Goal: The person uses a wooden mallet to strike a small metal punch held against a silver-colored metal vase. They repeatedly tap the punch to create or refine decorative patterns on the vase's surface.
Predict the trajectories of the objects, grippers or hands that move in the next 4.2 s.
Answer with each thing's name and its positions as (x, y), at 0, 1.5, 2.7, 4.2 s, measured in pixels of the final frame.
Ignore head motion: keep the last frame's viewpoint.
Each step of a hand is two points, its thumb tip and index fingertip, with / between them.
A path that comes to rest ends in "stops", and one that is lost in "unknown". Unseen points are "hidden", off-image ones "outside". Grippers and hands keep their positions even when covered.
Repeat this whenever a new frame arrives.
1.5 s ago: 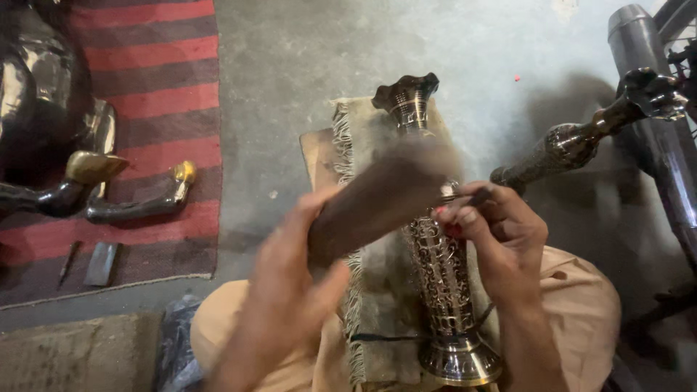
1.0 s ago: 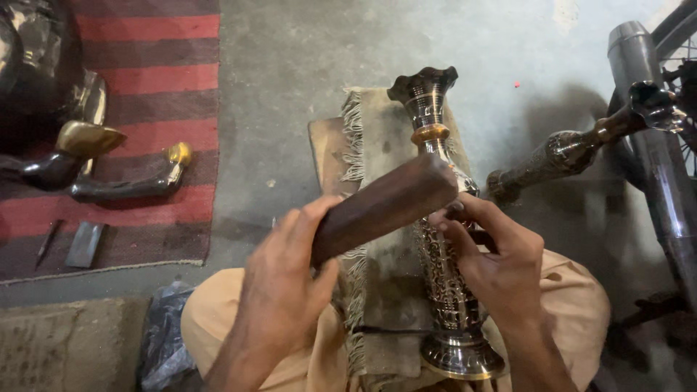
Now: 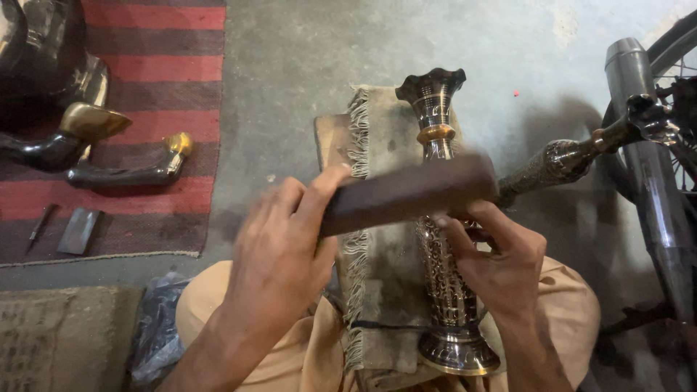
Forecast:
dark wooden mallet: (365, 205) (360, 191) (308, 290) (301, 247)
small metal punch: hidden (449, 205) (524, 217) (416, 202)
left hand: (328, 232)/(344, 168) (322, 219)/(343, 154) (302, 322)/(311, 272) (327, 284)/(288, 227)
right hand: (443, 217)/(455, 201) (445, 222)/(444, 198) (517, 221)/(516, 206) (421, 223)/(408, 207)

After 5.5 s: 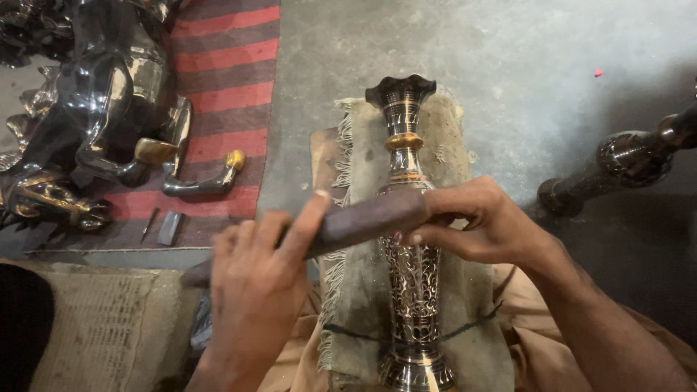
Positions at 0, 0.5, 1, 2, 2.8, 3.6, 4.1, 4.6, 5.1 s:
dark wooden mallet: (316, 236) (311, 229) (304, 223) (301, 232) (290, 263) (298, 211) (290, 182) (301, 194) (305, 186)
small metal punch: hidden hidden (405, 226) hidden (414, 189) (398, 196) (405, 193) hidden hidden
left hand: (295, 251)/(318, 196) (290, 247)/(308, 190) (300, 250)/(284, 180) (282, 249)/(304, 192) (328, 284)/(299, 241) (272, 247)/(288, 174) (285, 232)/(268, 152) (272, 216)/(295, 154) (279, 212)/(285, 148)
right hand: (416, 239)/(407, 230) (414, 241)/(403, 234) (414, 238)/(396, 227) (406, 236)/(390, 225) (417, 212)/(402, 190) (404, 214)/(383, 190) (406, 210)/(393, 184) (406, 211)/(396, 199) (403, 209)/(391, 196)

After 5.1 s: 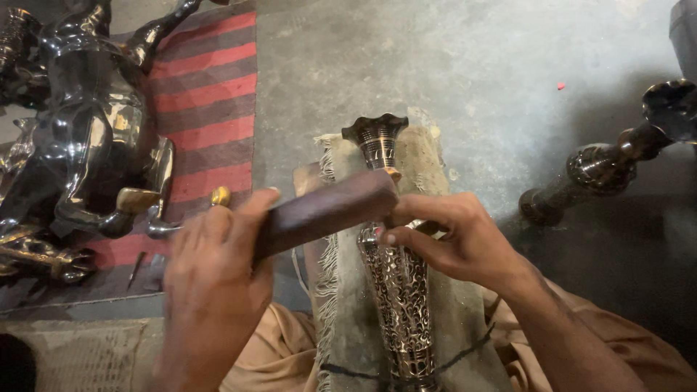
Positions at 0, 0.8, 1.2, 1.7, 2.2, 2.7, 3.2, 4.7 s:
dark wooden mallet: (292, 225) (288, 231) (268, 262) (285, 226) (281, 221) (293, 228) (303, 217) (291, 228)
small metal punch: hidden hidden (397, 216) (390, 230) (391, 218) (392, 218) (393, 218) (393, 224)
left hand: (268, 253)/(268, 191) (274, 247)/(281, 191) (290, 279)/(264, 231) (272, 275)/(262, 205) (270, 272)/(261, 194) (265, 250)/(286, 188) (275, 245)/(282, 175) (263, 252)/(281, 197)
right hand: (391, 237)/(378, 225) (390, 238)/(379, 231) (399, 235)/(386, 222) (397, 245)/(379, 224) (395, 231)/(379, 216) (394, 237)/(385, 223) (396, 232)/(389, 225) (404, 239)/(392, 229)

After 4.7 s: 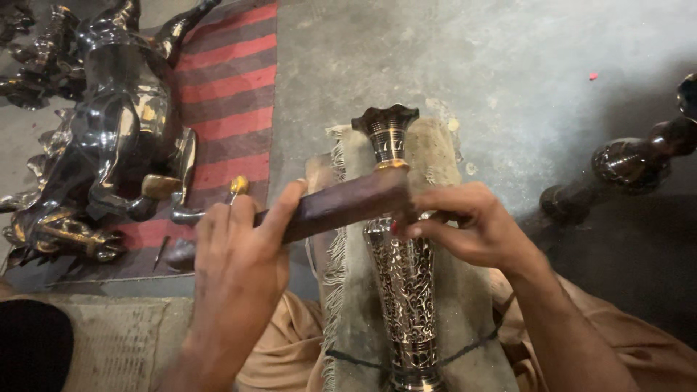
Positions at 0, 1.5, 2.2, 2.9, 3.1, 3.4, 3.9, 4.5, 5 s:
dark wooden mallet: (302, 218) (317, 284) (327, 252) (312, 223) (304, 210) (309, 225) (301, 210) (315, 214) (310, 251)
small metal punch: (403, 218) (411, 224) (416, 226) (413, 216) (414, 217) (424, 221) (425, 215) (428, 214) (458, 223)
left hand: (274, 240)/(292, 187) (332, 204)/(327, 184) (334, 292)/(321, 234) (320, 262)/(306, 197) (317, 252)/(299, 189) (311, 250)/(305, 194) (321, 247)/(307, 192) (321, 239)/(316, 187) (356, 285)/(333, 229)
right hand: (414, 233)/(402, 222) (413, 249)/(402, 221) (424, 244)/(407, 210) (420, 235)/(407, 209) (423, 238)/(409, 211) (427, 235)/(417, 219) (430, 233)/(417, 205) (436, 230)/(417, 206) (452, 239)/(449, 213)

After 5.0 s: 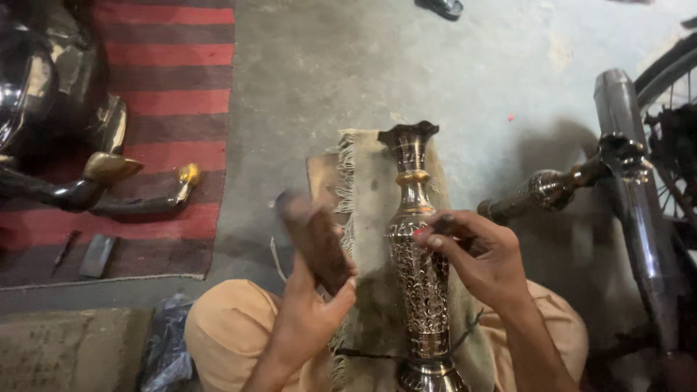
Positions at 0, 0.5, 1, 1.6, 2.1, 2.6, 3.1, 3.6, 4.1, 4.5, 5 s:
dark wooden mallet: (320, 250) (348, 217) (304, 222) (352, 217) (336, 218) (340, 212) (353, 191) (337, 233) (365, 217) (353, 219) (355, 221)
small metal punch: (439, 225) (422, 229) (426, 224) hidden hidden hidden (418, 227) (429, 240) stops
left hand: (354, 282)/(330, 228) (322, 257)/(330, 192) (289, 229)/(324, 184) (313, 235)/(344, 185) (312, 230)/(346, 183) (307, 223)/(343, 175) (316, 221)/(343, 173) (342, 276)/(329, 224) (310, 228)/(350, 181) (312, 252)/(331, 190) (311, 226)/(342, 180)
right hand: (434, 239)/(431, 217) (421, 248)/(412, 230) (419, 239)/(417, 222) (418, 244)/(415, 229) (419, 243)/(414, 225) (415, 243)/(410, 229) (416, 244)/(409, 225) (427, 255)/(423, 226) (419, 257)/(417, 238) stops

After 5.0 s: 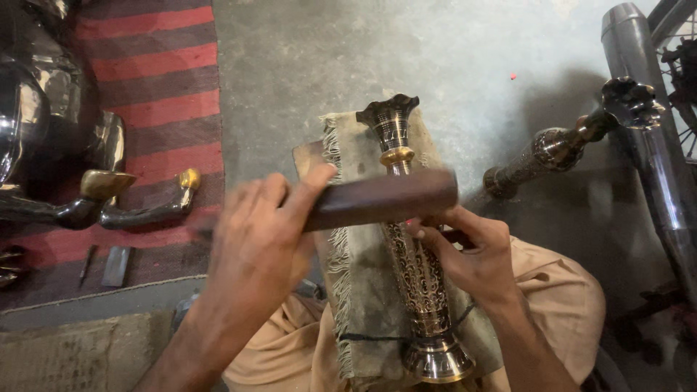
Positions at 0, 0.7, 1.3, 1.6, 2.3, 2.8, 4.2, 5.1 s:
dark wooden mallet: (340, 207) (349, 193) (352, 188) (327, 215) (326, 220) (348, 178) (308, 188) (308, 183)
small metal punch: (428, 213) (426, 214) (425, 215) (468, 200) (434, 197) (436, 195) (428, 200) hidden
left hand: (303, 217)/(326, 167) (309, 219)/(331, 168) (311, 205)/(337, 166) (315, 256)/(308, 200) (328, 263)/(314, 221) (307, 206)/(326, 146) (300, 188)/(331, 148) (292, 181)/(337, 142)
right hand: (419, 231)/(418, 212) (421, 229)/(416, 208) (423, 231)/(416, 212) (460, 200)/(455, 192) (425, 209)/(426, 187) (424, 208)/(428, 185) (425, 211)/(422, 187) (416, 211)/(416, 192)

